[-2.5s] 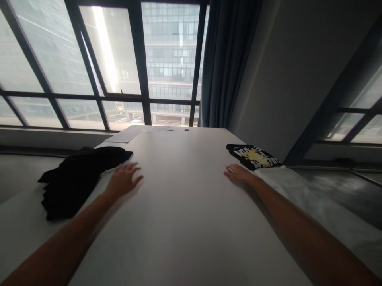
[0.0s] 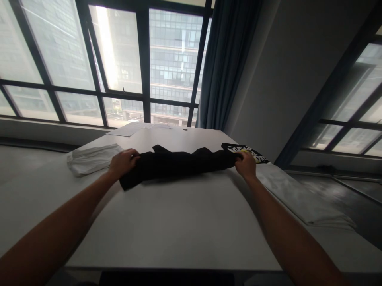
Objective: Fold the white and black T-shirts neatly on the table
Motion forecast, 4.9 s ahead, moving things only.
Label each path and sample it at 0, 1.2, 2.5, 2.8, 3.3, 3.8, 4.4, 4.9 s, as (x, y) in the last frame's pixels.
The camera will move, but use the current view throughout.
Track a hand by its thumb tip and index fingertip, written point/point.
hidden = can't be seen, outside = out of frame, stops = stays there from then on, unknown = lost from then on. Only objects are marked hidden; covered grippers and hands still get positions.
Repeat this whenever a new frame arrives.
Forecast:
black T-shirt with pink lettering: (179, 164) (186, 173) (172, 159) (170, 163) (172, 164) (179, 169) (181, 173) (180, 173)
left hand: (139, 157)/(139, 158) (136, 155)/(133, 151) (147, 165)/(155, 171) (153, 175)/(155, 168) (161, 187)/(168, 176) (156, 205)/(169, 183) (160, 202)/(167, 208) (162, 189)/(166, 178)
right hand: (236, 160)/(232, 154) (225, 164)/(227, 160) (220, 168)/(218, 169) (229, 164)/(227, 166) (225, 172)/(219, 163) unknown

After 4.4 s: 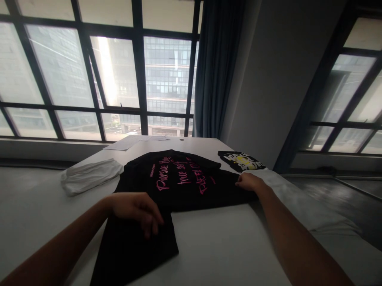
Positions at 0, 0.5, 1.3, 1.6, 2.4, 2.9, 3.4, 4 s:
black T-shirt with pink lettering: (178, 184) (176, 184) (175, 194) (181, 190) (179, 191) (179, 189) (180, 190) (179, 184)
left hand: (153, 219)/(162, 224) (158, 203)/(163, 191) (143, 158)/(144, 156) (153, 165)/(151, 163) (144, 150)/(141, 148) (143, 145)/(143, 144) (150, 156)/(148, 153) (157, 160)/(155, 156)
right hand: (234, 184)/(237, 185) (220, 185)/(222, 185) (210, 175)/(213, 166) (222, 165)/(220, 164) (215, 161)/(215, 157) (215, 153)/(215, 153) (208, 157)/(210, 154) (199, 160)/(203, 157)

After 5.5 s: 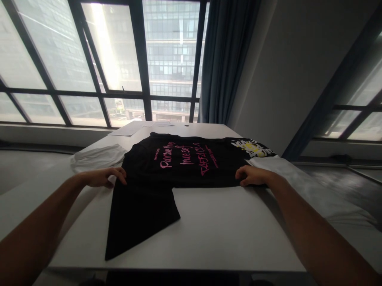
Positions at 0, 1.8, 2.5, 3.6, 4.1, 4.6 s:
black T-shirt with pink lettering: (182, 165) (187, 171) (185, 167) (183, 168) (184, 168) (186, 176)
left hand: (117, 188)/(125, 185) (122, 180)/(122, 175) (134, 163)/(136, 157) (130, 182)/(133, 168) unknown
right hand: (244, 186)/(237, 181) (262, 179)/(259, 176) (245, 160)/(251, 160) (233, 171)/(234, 165) (247, 172)/(247, 166) unknown

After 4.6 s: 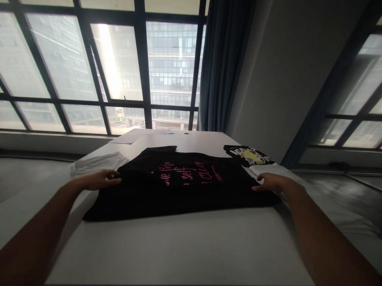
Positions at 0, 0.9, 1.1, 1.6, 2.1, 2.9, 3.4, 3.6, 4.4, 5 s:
black T-shirt with pink lettering: (186, 184) (187, 182) (186, 181) (183, 181) (182, 181) (184, 189) (186, 193) (187, 191) (181, 190) (183, 190)
left hand: (121, 181)/(122, 178) (137, 184)/(143, 162) (131, 192)/(138, 171) (113, 195)/(122, 179) unknown

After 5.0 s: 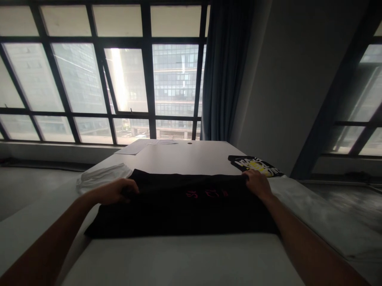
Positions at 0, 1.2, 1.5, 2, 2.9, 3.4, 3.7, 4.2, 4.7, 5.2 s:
black T-shirt with pink lettering: (186, 205) (188, 205) (187, 205) (188, 205) (188, 204) (193, 204) (188, 180) (207, 188) (198, 196) (196, 200)
left hand: (127, 199)/(137, 194) (142, 190)/(143, 181) (136, 201)/(138, 185) (135, 202)/(135, 184) (124, 207)/(132, 189) (120, 200)/(134, 192) (151, 152)/(155, 148) (199, 200)/(201, 191) (175, 198)/(176, 201) (171, 249)/(186, 219)
right hand: (248, 178)/(243, 175) (241, 183)/(237, 178) (243, 182)/(243, 178) (246, 176)/(247, 171) (192, 178)/(191, 174) (148, 171)/(151, 170) (178, 141)/(182, 138) (226, 180)/(228, 178) unknown

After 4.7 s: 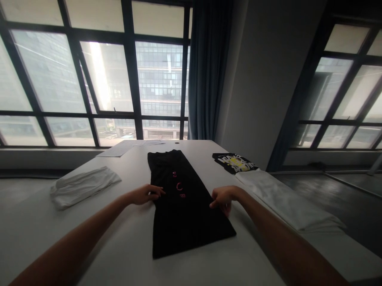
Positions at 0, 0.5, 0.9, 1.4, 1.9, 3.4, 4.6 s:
black T-shirt with pink lettering: (182, 193) (180, 197) (179, 197) (172, 203) (171, 184) (170, 194) (170, 192)
left hand: (160, 197)/(162, 200) (155, 246)/(171, 216) (148, 264)/(166, 248) (134, 243)/(143, 244) (144, 188)/(145, 185) (148, 198)/(148, 190) (156, 202)/(153, 189)

